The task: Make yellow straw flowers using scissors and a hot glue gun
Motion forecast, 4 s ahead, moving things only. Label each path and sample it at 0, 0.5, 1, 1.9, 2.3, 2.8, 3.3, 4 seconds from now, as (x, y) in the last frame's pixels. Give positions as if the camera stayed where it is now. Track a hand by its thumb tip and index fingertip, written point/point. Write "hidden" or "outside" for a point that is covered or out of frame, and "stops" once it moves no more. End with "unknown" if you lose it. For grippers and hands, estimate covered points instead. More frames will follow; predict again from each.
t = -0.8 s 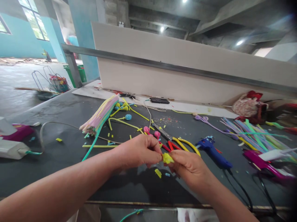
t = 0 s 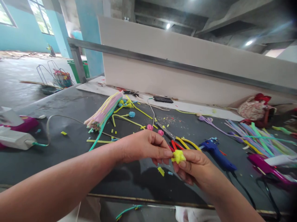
yellow straw flower with stem: (178, 157) (175, 164) (173, 165) (175, 175) (173, 182) (176, 183) (175, 188) (179, 146)
left hand: (176, 154)/(171, 159) (171, 162)/(169, 162) (165, 164)/(165, 164) (173, 172)/(170, 172) (169, 177)/(168, 179) (174, 175)/(179, 181) (170, 179)/(175, 189) (171, 141)/(176, 141)
right hand: (176, 160)/(175, 172) (172, 167)/(172, 180) (172, 170)/(169, 181) (175, 180)/(171, 196) (173, 184)/(171, 201) (175, 186)/(176, 203) (171, 196)/(175, 207) (176, 152)/(170, 157)

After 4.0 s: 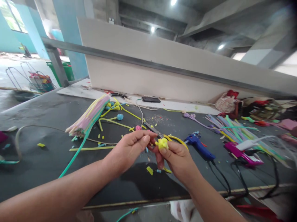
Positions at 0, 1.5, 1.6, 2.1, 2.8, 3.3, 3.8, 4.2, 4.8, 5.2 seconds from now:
yellow straw flower with stem: (162, 144) (156, 140) (163, 147) (162, 148) (158, 147) (160, 160) (160, 158) (156, 145) (161, 156) (162, 162)
left hand: (154, 140)/(159, 139) (158, 146)/(159, 150) (162, 152)/(162, 157) (163, 152)/(159, 158) (156, 148)/(154, 156) (156, 156)/(153, 169) (156, 156)/(155, 164) (154, 147)/(151, 155) (150, 154)/(159, 160) (153, 160)/(164, 165)
right hand: (159, 150)/(155, 155) (170, 144)/(168, 150) (170, 145)/(167, 149) (167, 147)/(168, 155) (168, 148)/(165, 149) (163, 155)/(161, 159) (168, 154)/(164, 158) (164, 149)/(161, 151) (167, 151)/(163, 156) (166, 160)/(164, 161)

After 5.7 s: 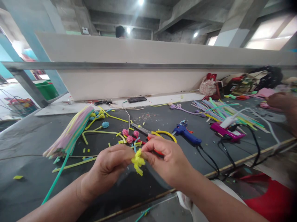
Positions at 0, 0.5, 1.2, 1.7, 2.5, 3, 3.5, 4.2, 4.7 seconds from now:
yellow straw flower with stem: (138, 160) (136, 155) (135, 142) (135, 142) (134, 142) (134, 144) (136, 148) (137, 150) (133, 145)
left hand: (130, 163)/(136, 168) (131, 157)/(133, 164) (133, 145)/(130, 156) (135, 145)/(133, 159) (134, 144)/(132, 157) (130, 145)/(133, 157) (135, 147)/(133, 159) (139, 157)/(133, 162) (133, 149)/(127, 159)
right hand: (144, 153)/(144, 158) (138, 158)/(140, 160) (142, 144)/(141, 145) (139, 145)/(138, 145) (139, 145)/(140, 151) (139, 146)/(136, 136) (136, 149)/(137, 146) (136, 154)/(139, 147) (163, 129)/(162, 121)

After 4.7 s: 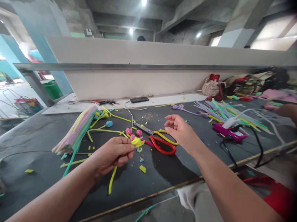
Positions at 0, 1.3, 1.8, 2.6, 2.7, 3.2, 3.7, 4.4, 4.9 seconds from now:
yellow straw flower with stem: (137, 142) (131, 135) (129, 133) stops
blue hot glue gun: hidden hidden (162, 131) (156, 134) (155, 134) (156, 134) (155, 135) (156, 134) (181, 122)
left hand: (137, 147)/(132, 155) (131, 139)/(126, 148) (130, 136)/(126, 144) (131, 135)/(127, 142) (131, 135)/(127, 142) (130, 135)/(126, 143) (131, 136)/(127, 145) (131, 135)/(126, 143) (128, 131)/(131, 138)

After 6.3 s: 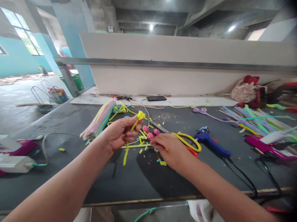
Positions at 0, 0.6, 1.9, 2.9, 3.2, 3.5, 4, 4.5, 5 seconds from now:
yellow straw flower with stem: (141, 116) (146, 122) (155, 139) (156, 139) (156, 140) (156, 139) (159, 142) (158, 142) (158, 144)
left hand: (137, 118)/(142, 123) (142, 123)/(145, 130) (156, 138)/(150, 148) (159, 141)/(150, 149) (158, 142)/(150, 150) (160, 143)/(152, 149) (159, 142)/(159, 146) (159, 144)/(156, 146) (159, 147)/(154, 146)
right hand: (155, 145)/(150, 148) (143, 136)/(142, 140) (160, 139)/(162, 144) (157, 146)/(153, 130) (156, 144)/(155, 138) (155, 146)/(154, 136) (154, 145)/(158, 143) (156, 145)/(156, 140) (154, 148)/(156, 145)

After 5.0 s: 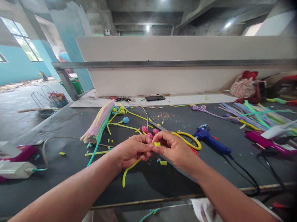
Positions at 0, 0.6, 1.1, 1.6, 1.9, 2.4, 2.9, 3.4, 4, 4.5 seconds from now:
yellow straw flower with stem: (156, 144) (153, 137) (142, 126) (145, 129) (144, 125) (140, 127) (141, 126) (142, 126) (142, 126) (139, 127)
scissors with red and yellow handles: (170, 133) (170, 135) (171, 135) (187, 118) (181, 125) (163, 139) (161, 140) (161, 141) (161, 143) (160, 139)
left hand: (157, 147)/(153, 147) (152, 140)/(147, 139) (142, 128)/(137, 129) (146, 130)/(144, 130) (144, 127)/(142, 126) (146, 129)/(140, 126) (146, 129)/(139, 127) stops
right hand: (153, 148)/(155, 145) (180, 142)/(179, 138) (182, 144)/(178, 135) (188, 137)/(179, 125) (173, 142)/(172, 128) (160, 148)/(161, 135) (157, 149)/(159, 136) (157, 150)/(157, 137) (157, 149)/(158, 145) (158, 148)/(160, 138)

